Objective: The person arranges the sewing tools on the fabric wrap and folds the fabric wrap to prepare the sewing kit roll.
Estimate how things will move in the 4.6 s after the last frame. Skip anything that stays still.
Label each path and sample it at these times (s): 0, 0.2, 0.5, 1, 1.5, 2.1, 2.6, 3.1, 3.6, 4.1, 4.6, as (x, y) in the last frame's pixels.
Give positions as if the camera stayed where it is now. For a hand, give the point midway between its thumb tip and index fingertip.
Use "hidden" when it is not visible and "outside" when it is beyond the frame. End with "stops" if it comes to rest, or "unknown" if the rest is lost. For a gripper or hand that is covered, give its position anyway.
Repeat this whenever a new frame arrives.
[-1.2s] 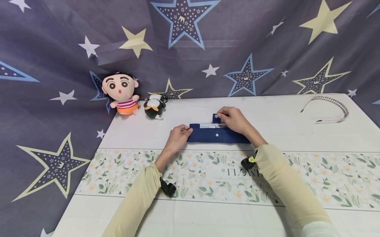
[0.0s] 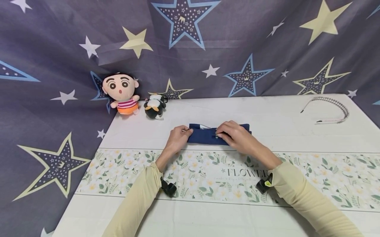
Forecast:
right hand: (213, 135) (213, 137) (214, 139) (213, 141) (213, 142) (242, 133) (243, 137) (244, 136) (244, 135) (245, 131) unknown

